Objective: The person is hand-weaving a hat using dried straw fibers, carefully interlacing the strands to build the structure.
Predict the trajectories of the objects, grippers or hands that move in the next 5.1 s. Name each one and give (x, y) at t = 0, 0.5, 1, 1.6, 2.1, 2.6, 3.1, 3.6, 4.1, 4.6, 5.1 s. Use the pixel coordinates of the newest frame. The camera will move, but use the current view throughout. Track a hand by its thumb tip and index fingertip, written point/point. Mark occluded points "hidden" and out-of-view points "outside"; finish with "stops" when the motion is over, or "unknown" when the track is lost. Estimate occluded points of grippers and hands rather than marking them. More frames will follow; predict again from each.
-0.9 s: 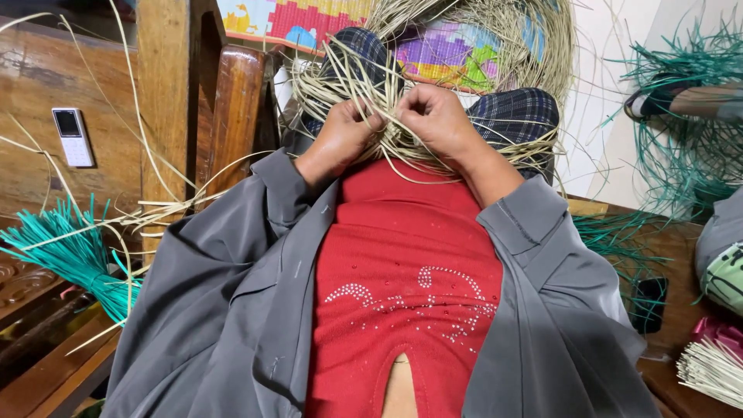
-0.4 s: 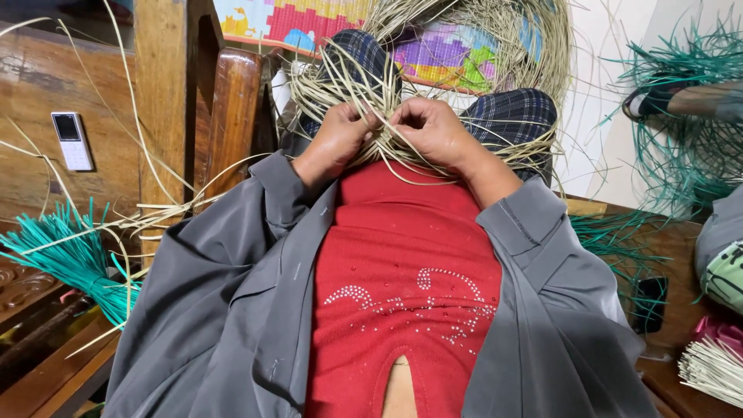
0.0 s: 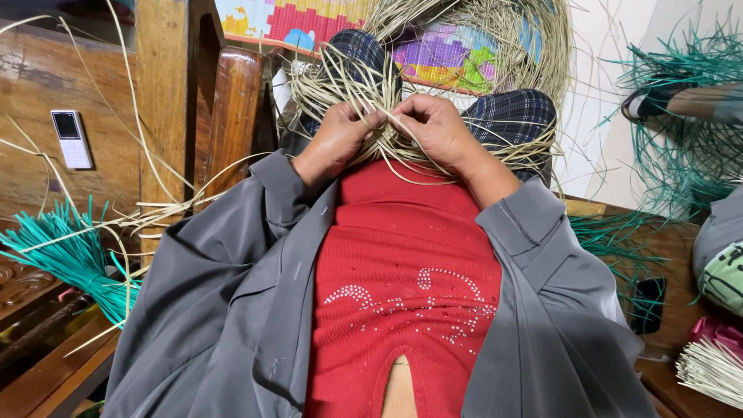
left hand: (390, 111)/(381, 120) (389, 121)/(382, 124) (383, 115)/(375, 125) (389, 118)/(377, 127) (106, 147)/(194, 94) (101, 322)/(94, 274) (365, 125)/(349, 135) (372, 132)/(369, 135) stops
right hand: (393, 118)/(391, 115) (488, 80)/(435, 43) (399, 129)/(391, 122) (389, 122)/(390, 118) (389, 118)/(393, 121) (380, 114)/(386, 114) (384, 118)/(391, 115) (384, 120)/(389, 119) (384, 120)/(385, 119) (379, 112)/(371, 113) (362, 115)/(359, 114)

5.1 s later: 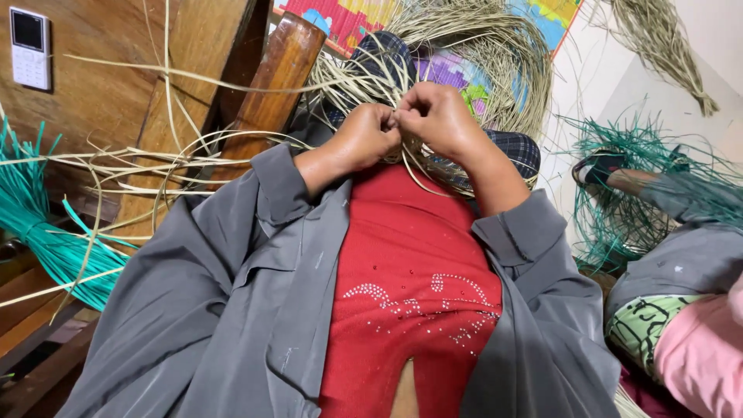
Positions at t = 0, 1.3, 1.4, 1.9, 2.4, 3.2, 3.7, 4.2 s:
partly woven straw hat: (406, 131) (415, 137) (416, 136) (419, 134) stops
right hand: (402, 117)/(399, 115) (421, 153)/(418, 154) (414, 151)/(413, 150) (422, 131)/(412, 119) (420, 126)/(413, 121) (450, 140)/(458, 135) (421, 149)/(423, 144) (425, 149)/(423, 146)

